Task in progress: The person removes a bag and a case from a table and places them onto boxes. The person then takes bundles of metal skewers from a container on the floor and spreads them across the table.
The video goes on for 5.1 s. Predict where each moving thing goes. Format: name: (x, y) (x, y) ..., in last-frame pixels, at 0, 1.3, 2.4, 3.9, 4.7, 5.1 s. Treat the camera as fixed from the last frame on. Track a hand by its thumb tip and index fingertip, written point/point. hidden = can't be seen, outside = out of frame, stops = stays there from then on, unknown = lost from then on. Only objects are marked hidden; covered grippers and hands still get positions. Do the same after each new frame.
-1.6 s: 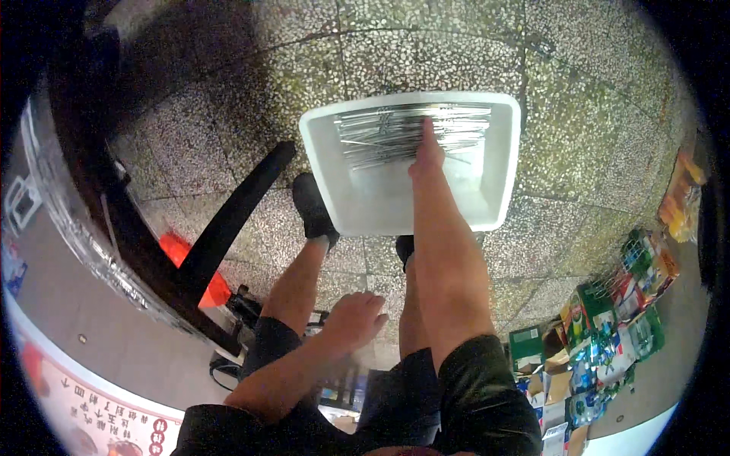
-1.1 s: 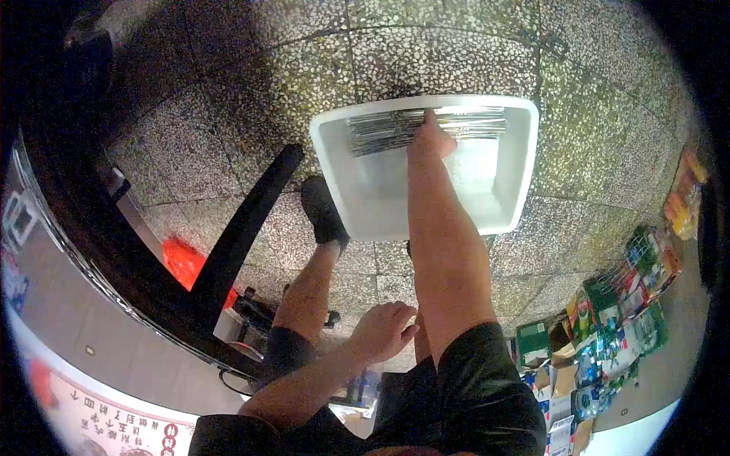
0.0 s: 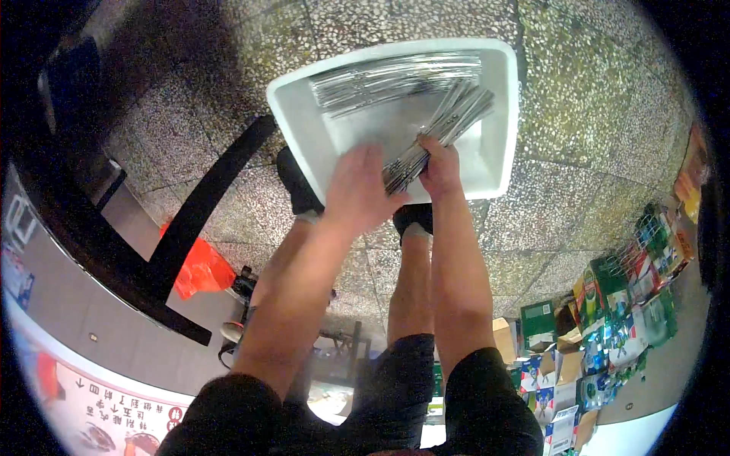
bundle of metal skewers: (438, 137) (379, 214) (383, 212) hidden hidden hidden
left hand: (399, 192)/(376, 151) (383, 228)/(393, 235) (392, 251)/(397, 248) unknown
right hand: (422, 137)/(423, 130) (360, 200)/(371, 193) (376, 216)/(376, 194) unknown

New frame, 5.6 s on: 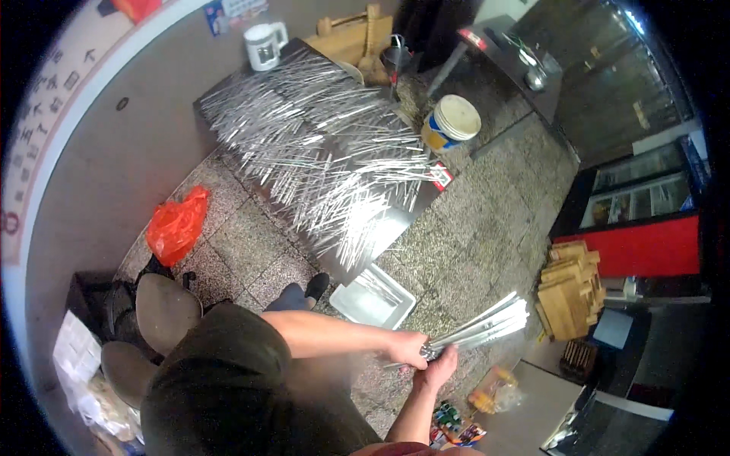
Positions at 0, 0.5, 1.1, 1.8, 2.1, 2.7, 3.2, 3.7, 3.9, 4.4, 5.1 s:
bundle of metal skewers: (470, 332) (356, 255) (240, 92) (254, 55) (254, 59) (234, 74) (223, 83) (232, 86) (236, 87) (257, 89) (287, 98)
smaller bundle of metal skewers: hidden hidden hidden hidden hidden (279, 52) (294, 50) (322, 58) (327, 60) (356, 78) hidden
left hand: (424, 368)/(424, 363) (312, 302)/(319, 292) (210, 127)/(219, 134) (242, 71)/(245, 74) (242, 66)/(244, 68) (223, 83)/(223, 88) (209, 90)/(208, 94) (219, 93)/(218, 96) (225, 94)/(224, 96) (245, 96)/(243, 99) (271, 110)/(269, 113)
right hand: (455, 344)/(447, 339) (345, 271)/(345, 270) (227, 109)/(235, 113) (251, 60)/(255, 63) (253, 69)/(257, 71) (271, 58)/(276, 62) (285, 56)/(292, 60) (313, 68)/(317, 72) (318, 69)/(321, 74) (348, 84)/(349, 92) (372, 118)/(375, 122)

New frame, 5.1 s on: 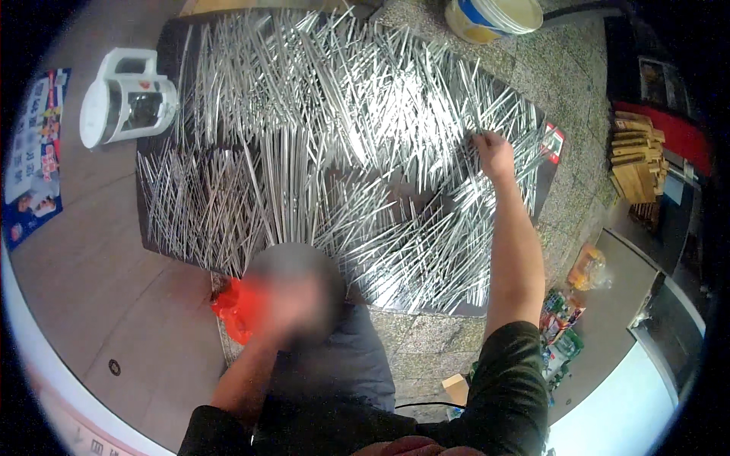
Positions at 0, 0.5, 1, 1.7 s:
bundle of metal skewers: (290, 199) (390, 187) (451, 180) (462, 180)
left hand: (305, 279)/(304, 278) (386, 265)/(385, 267) (422, 246)/(418, 239) (444, 235)/(441, 234)
right hand: (479, 137)/(482, 138) (430, 212)/(415, 216) (444, 216)/(435, 214) (461, 215)/(457, 212)

